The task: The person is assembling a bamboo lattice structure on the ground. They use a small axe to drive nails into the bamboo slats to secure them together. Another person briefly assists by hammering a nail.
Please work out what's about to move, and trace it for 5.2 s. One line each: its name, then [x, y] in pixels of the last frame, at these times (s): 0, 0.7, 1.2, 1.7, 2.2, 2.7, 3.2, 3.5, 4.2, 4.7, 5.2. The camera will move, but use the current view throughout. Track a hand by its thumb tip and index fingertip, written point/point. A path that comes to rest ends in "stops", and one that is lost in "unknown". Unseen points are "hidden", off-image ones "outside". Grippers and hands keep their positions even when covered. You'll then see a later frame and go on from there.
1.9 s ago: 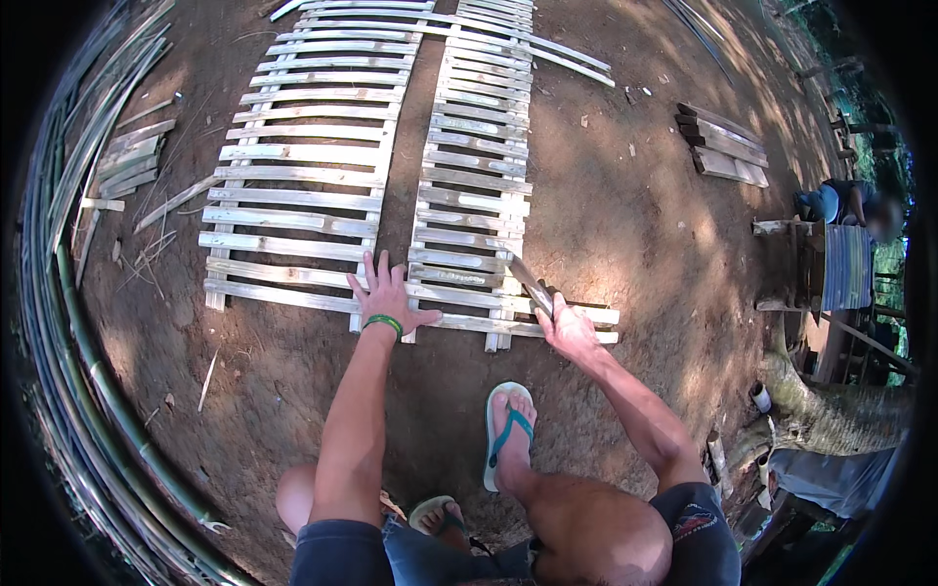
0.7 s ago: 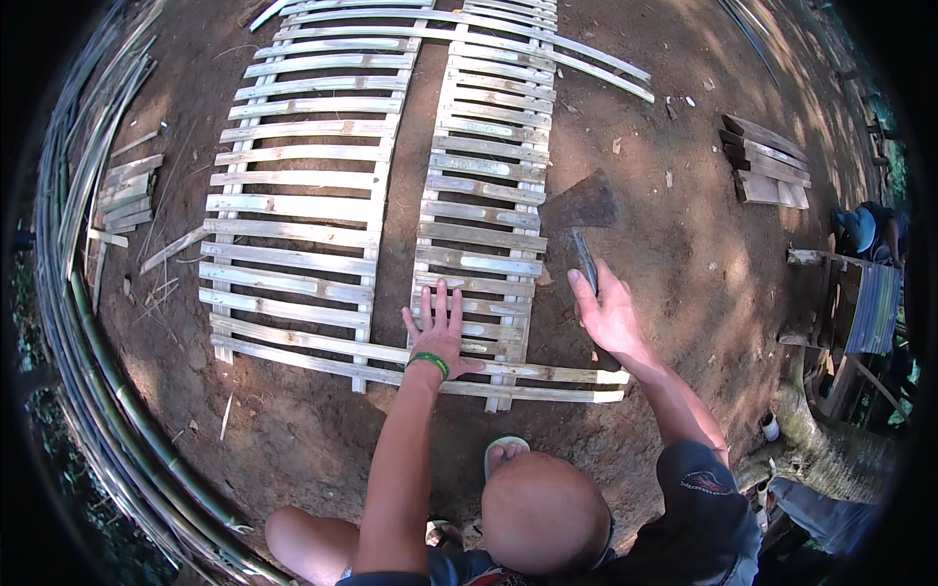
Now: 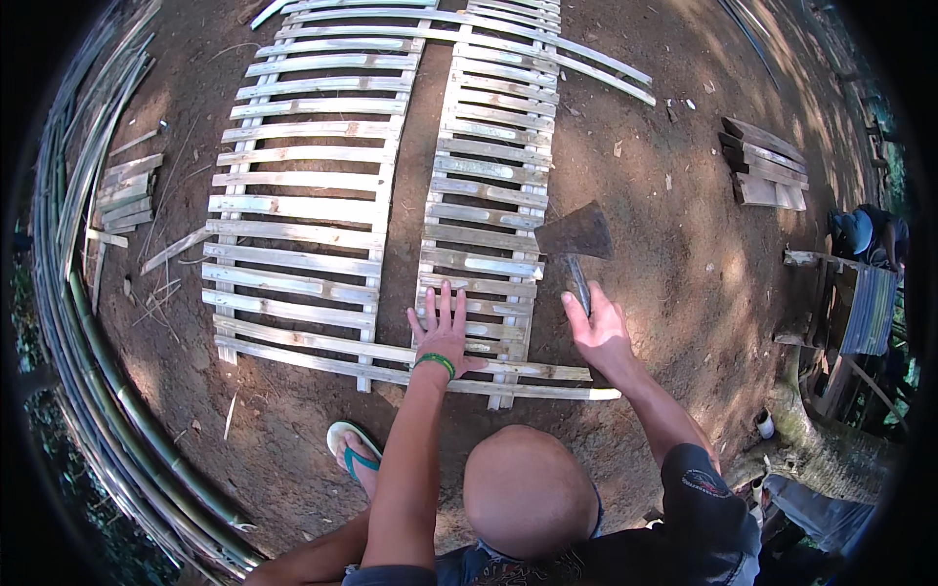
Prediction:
small axe: [576, 264] [614, 271] [625, 293] [625, 293] [625, 293] [616, 241] [575, 236] [594, 199] [595, 192] [577, 190] [590, 160]
bamboo lattice structure: [388, 164] [388, 164] [402, 133] [403, 117] [407, 106] [402, 116] stops
right hand: [566, 300]/[577, 302] [605, 289]/[614, 296] [531, 370]/[543, 361] [516, 383]/[532, 376] [572, 312]/[601, 297] [610, 288]/[633, 271] [562, 291]/[572, 287] [566, 269]/[572, 277] [571, 256]/[575, 272] [556, 260]/[565, 269] [568, 221]/[572, 239]

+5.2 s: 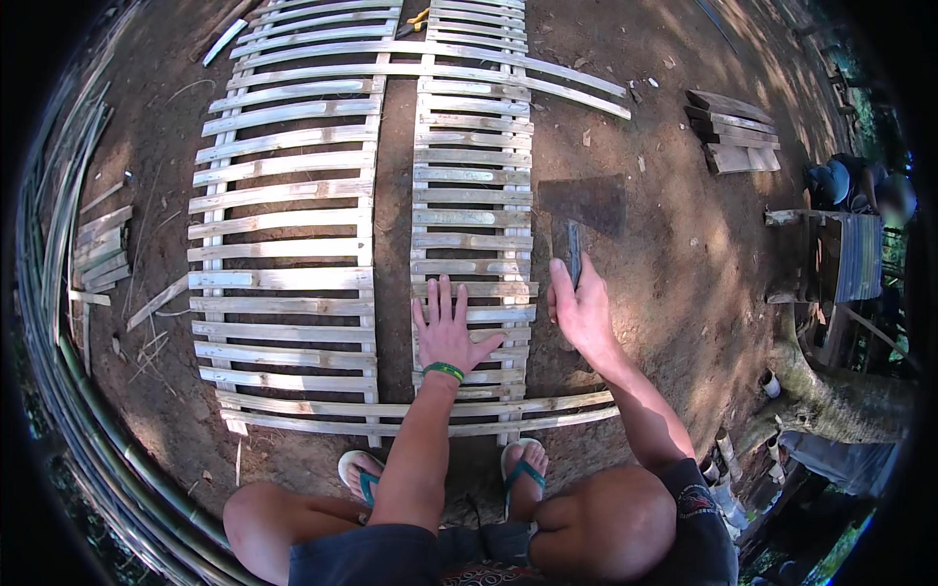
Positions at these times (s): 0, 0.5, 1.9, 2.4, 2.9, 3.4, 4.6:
small axe: [575, 242] [544, 307] [579, 244] [563, 219] [571, 219] [557, 270] [576, 172]
left hand: [501, 338]/[458, 285] [501, 335]/[459, 282] [502, 303]/[460, 244] stops
right hand: [550, 273]/[555, 284] [541, 319]/[555, 316] [566, 258]/[569, 269] [559, 250]/[564, 259] [559, 249]/[559, 260] [560, 284]/[569, 291] [575, 194]/[572, 216]

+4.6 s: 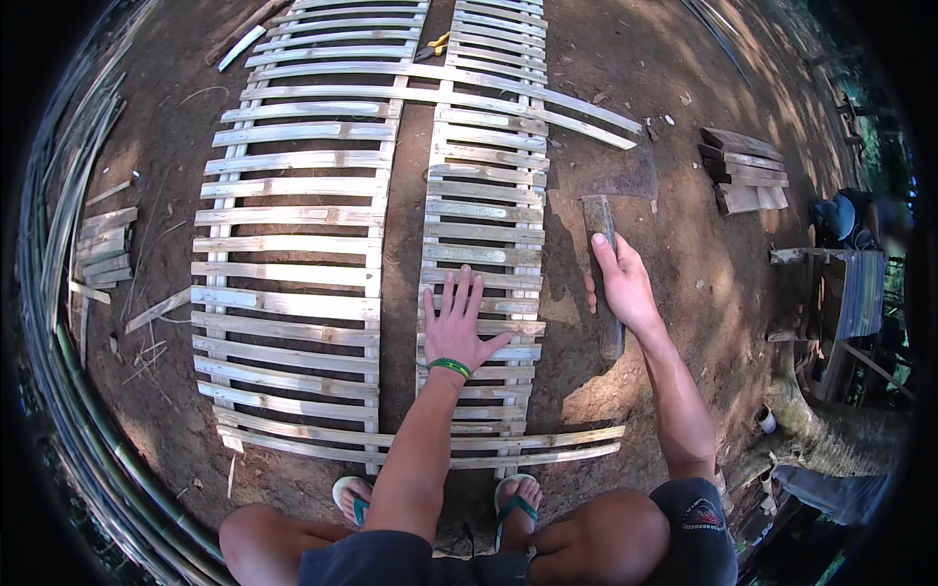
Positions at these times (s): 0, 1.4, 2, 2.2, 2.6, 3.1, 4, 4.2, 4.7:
small axe: [602, 227] [581, 284] [565, 406] [567, 404] [554, 422] [554, 413] [560, 417] [551, 415] [552, 416]
bamboo lattice structure: [378, 204] [378, 204] [383, 208] [387, 196] [388, 202] [383, 217] [391, 188] [390, 190] [385, 204]
right hand: [594, 241]/[589, 262] [574, 300]/[579, 311] [556, 432]/[567, 417] [555, 432]/[566, 416] [543, 445]/[553, 434] [542, 439]/[550, 432] [542, 438]/[554, 428] [537, 438]/[548, 426] [538, 443]/[547, 432]

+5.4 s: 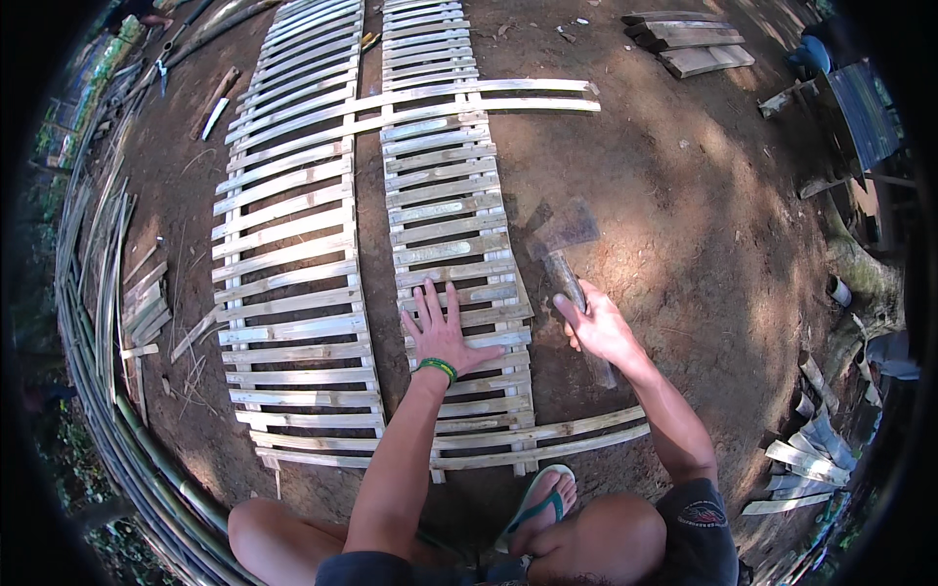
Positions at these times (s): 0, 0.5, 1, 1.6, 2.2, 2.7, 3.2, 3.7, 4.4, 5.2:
small axe: [564, 271] [529, 217] [511, 184] [520, 240] [536, 158] [513, 156] [508, 188] [506, 193] [507, 199] [528, 202]
left hand: [499, 352]/[444, 283] [491, 375]/[452, 291] [492, 375]/[455, 292] unknown
right hand: [557, 298]/[564, 300] [527, 231]/[545, 228] [505, 214]/[522, 212] [523, 261]/[543, 250] [531, 184]/[552, 193] [511, 191]/[531, 185] [512, 204]/[533, 204] [512, 217]/[531, 219] [511, 210]/[532, 205] [529, 206]/[550, 202]

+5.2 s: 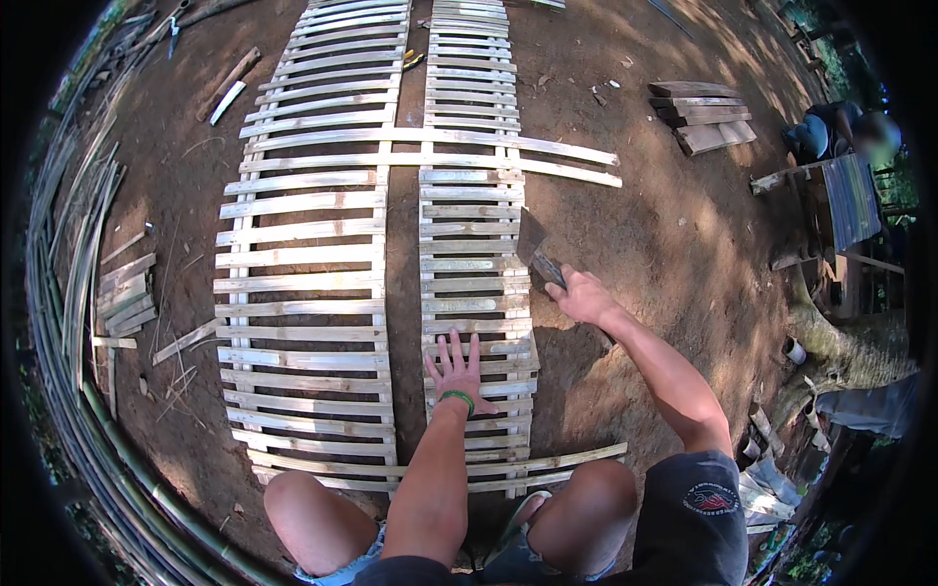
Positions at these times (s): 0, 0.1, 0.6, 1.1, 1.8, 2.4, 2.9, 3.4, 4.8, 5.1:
small axe: [545, 267] [553, 265] [526, 220] [551, 207] [547, 216] [549, 180] [545, 176] [539, 195] [549, 172] [546, 197]
right hand: [548, 273]/[563, 268] [550, 279]/[565, 276] [526, 226]/[541, 232] [542, 227]/[551, 235] [543, 231]/[557, 239] [543, 189]/[556, 201] [535, 189]/[547, 190] [527, 209]/[541, 213] [545, 184]/[560, 202] [540, 205]/[555, 210]

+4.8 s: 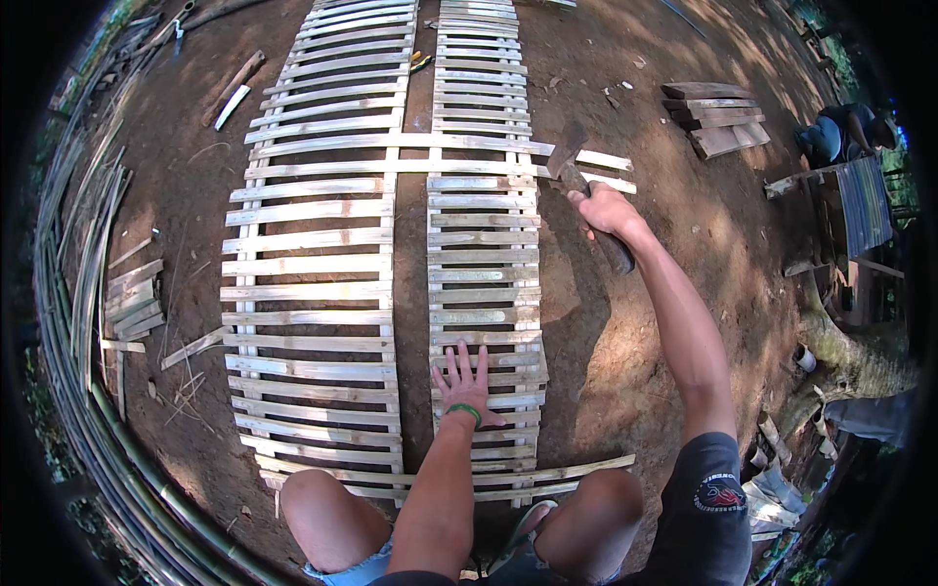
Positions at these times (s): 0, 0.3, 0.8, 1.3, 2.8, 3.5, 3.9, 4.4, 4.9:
small axe: [576, 182] [572, 207] [556, 175] [567, 169] [576, 211] [565, 230] [601, 262] [632, 344] [632, 344]
right hand: [572, 194]/[587, 212] [567, 215]/[581, 221] [551, 180]/[565, 208] [553, 180]/[569, 180] [571, 225]/[582, 230] [569, 252]/[584, 247] [590, 274]/[598, 281] [536, 457]/[555, 436] [518, 494]/[534, 486]

